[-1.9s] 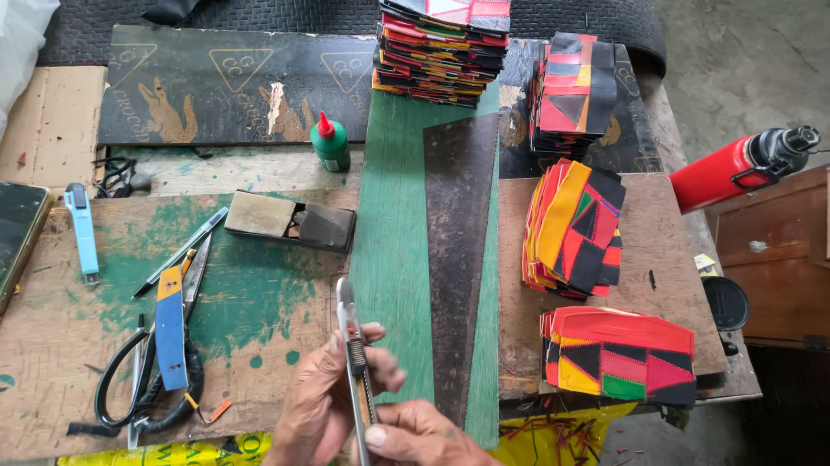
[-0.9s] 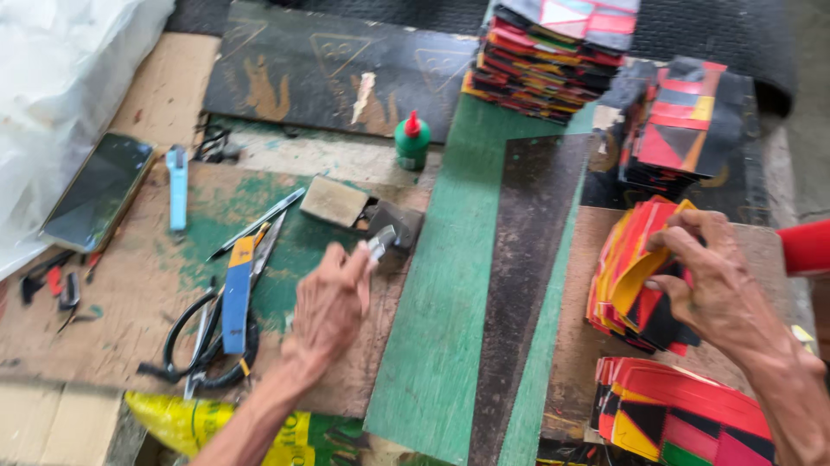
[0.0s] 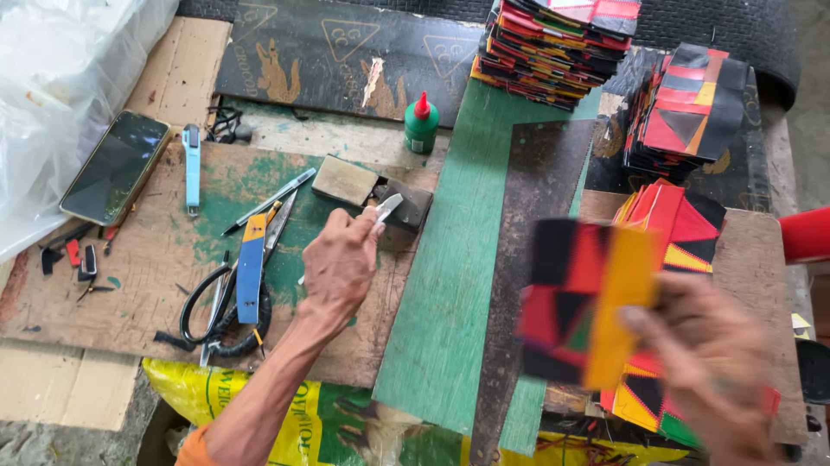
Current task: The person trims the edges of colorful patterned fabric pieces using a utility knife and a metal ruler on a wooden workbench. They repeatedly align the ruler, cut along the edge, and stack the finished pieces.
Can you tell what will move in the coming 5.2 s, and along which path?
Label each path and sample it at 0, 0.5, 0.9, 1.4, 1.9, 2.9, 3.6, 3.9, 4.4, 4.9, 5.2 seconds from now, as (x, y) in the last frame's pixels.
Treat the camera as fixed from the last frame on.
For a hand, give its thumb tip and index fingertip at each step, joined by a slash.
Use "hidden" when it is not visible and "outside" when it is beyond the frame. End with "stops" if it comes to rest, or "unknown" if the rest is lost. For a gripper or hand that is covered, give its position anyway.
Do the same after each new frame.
silver metal utility knife: (363, 229) (347, 309) (320, 349) (299, 398) (300, 413) (391, 430) (392, 421) stops
patchwork fabric piece with yellow border: (587, 304) (445, 336) (441, 322) (432, 300) stops
dark tapered saw blade ruler: (521, 259) (521, 259) (521, 259) (521, 259) (521, 259) (498, 264) (495, 244) stops
left hand: (377, 231)/(373, 222) (354, 295)/(350, 315) (329, 342)/(329, 339) (304, 401)/(310, 345) (314, 401)/(336, 391) (428, 427)/(435, 435) (432, 418)/(433, 442) stops
right hand: (637, 324)/(648, 295) (481, 346)/(499, 317) (471, 344)/(487, 315) (430, 380)/(445, 327) (483, 409)/(496, 385) (468, 316)/(481, 271) (462, 304)/(472, 263) (462, 304)/(472, 263) (461, 311)/(465, 273) (449, 354)/(465, 274) (449, 354)/(464, 276)

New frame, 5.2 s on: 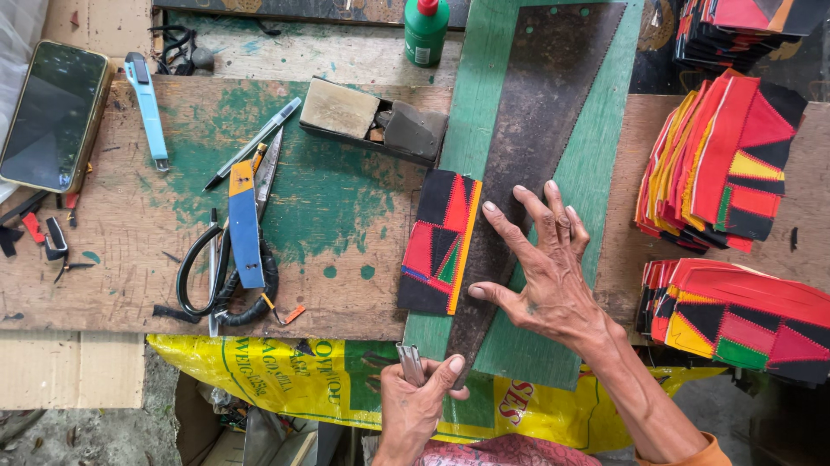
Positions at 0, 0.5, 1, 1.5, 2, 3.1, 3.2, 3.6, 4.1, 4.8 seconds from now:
silver metal utility knife: (411, 366) (413, 366) (396, 380) (403, 397) (442, 270) (459, 274) (462, 273) (462, 279) (449, 361) (438, 338)
left hand: (458, 359)/(460, 377) (452, 360)/(456, 381) (437, 365)/(421, 333) (428, 358)/(427, 340) (463, 238)/(461, 220) (479, 235)/(475, 217) (483, 236)/(479, 220) (484, 240)/(480, 228) (464, 319)/(463, 302) (463, 294)/(458, 276)

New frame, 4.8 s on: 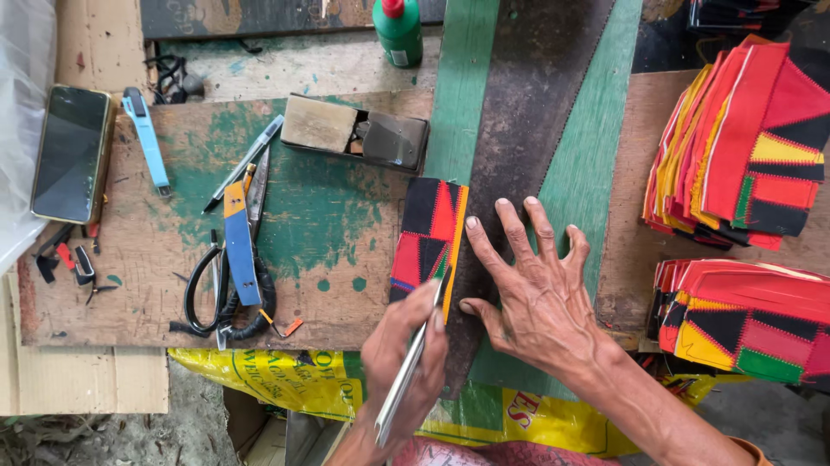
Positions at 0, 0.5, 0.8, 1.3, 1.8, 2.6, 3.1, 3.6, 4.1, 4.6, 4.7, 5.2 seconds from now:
silver metal utility knife: (410, 362) (430, 287) (433, 284) (439, 287) (438, 295) (428, 386) (431, 387) (427, 284) (440, 288) (452, 281) (446, 259) (445, 291)
left hand: (439, 313)/(432, 295) (452, 250)/(446, 233) (455, 247)/(451, 231) (463, 247)/(457, 233) (463, 255)/(457, 246) (447, 340)/(442, 327) (448, 343)/(442, 330) (453, 248)/(449, 232) (462, 246)/(458, 233) (477, 235)/(466, 234) (470, 227)/(456, 227) (468, 246)/(464, 233)

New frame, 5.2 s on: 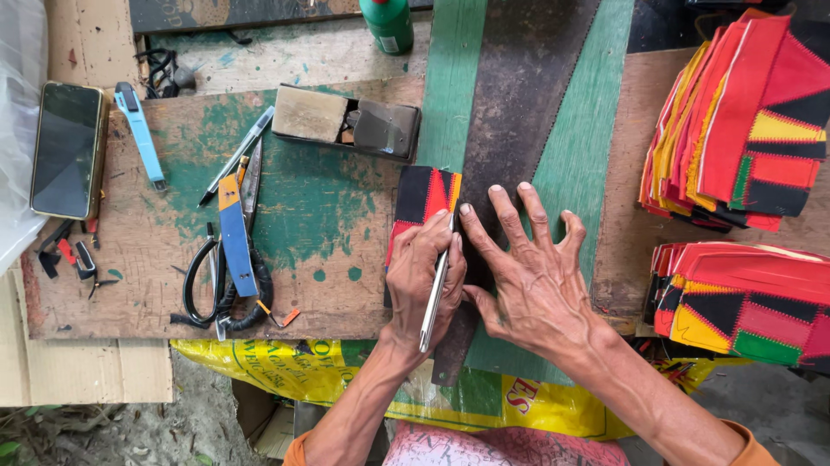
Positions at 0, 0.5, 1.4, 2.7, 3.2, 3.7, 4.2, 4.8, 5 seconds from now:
silver metal utility knife: (436, 287) (435, 289) (418, 378) (415, 370) (410, 365) (412, 366) (411, 366) (409, 364) (398, 381)
dark tapered saw blade ruler: (503, 151) (503, 151) (494, 167) (501, 167) stops
left hand: (458, 242)/(453, 229) (458, 242)/(453, 229) (442, 369)/(449, 384) (450, 364)/(456, 383) (452, 365)/(456, 376) (453, 364)/(458, 377) (449, 365)/(454, 384) (450, 363)/(453, 379) (415, 370)/(420, 368)
right hand: (471, 295)/(465, 211) (472, 288)/(465, 208) (471, 271)/(464, 225) (479, 259)/(472, 217) (469, 278)/(472, 218) (469, 279)/(472, 217) (468, 280)/(471, 219) (464, 292)/(470, 217) (463, 298)/(471, 215)

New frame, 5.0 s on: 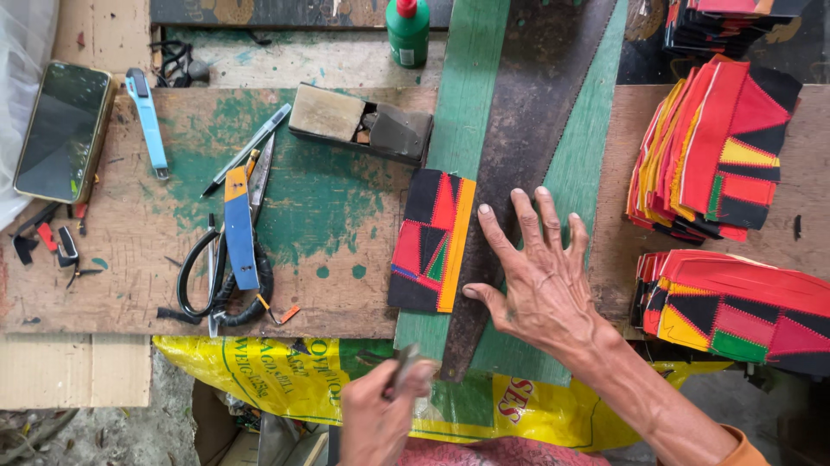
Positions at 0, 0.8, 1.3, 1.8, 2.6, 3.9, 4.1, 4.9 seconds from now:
silver metal utility knife: (401, 373) (399, 396) (431, 269) (436, 267) (454, 270) (439, 369) (434, 361) (442, 267)
left hand: (420, 361)/(421, 362) (421, 358)/(415, 347) (455, 237)/(449, 222) (461, 233)/(455, 216) (476, 234)/(469, 222) (454, 331)/(449, 314) (453, 326)/(452, 314) (464, 231)/(458, 218)

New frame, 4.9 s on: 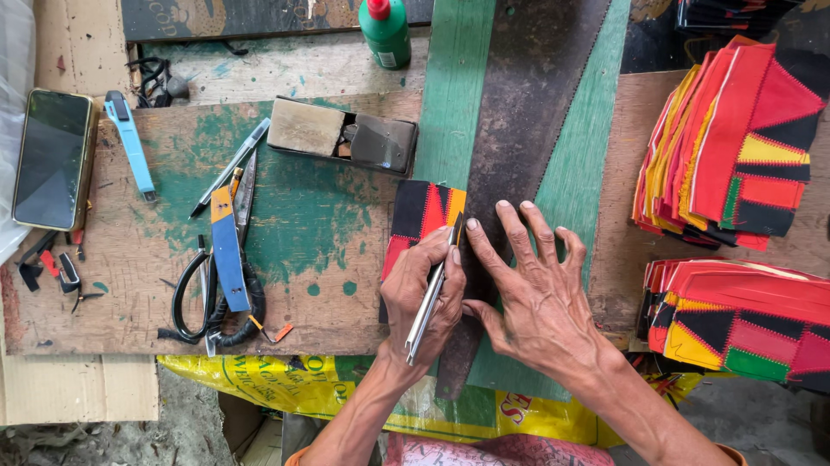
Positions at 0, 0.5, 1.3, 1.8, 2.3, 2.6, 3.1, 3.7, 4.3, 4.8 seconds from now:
silver metal utility knife: (431, 295) (444, 296) (434, 400) (433, 403) (412, 333) (426, 298) (439, 298) (446, 301) stops
left hand: (454, 255)/(447, 242) (467, 252)/(456, 251) (447, 356)/(446, 340) (445, 364)/(443, 344) (439, 291)/(431, 278) (448, 260)/(442, 251) (460, 257)/(453, 243) (462, 260)/(456, 257) (467, 254)/(460, 246) (469, 256)/(460, 254)

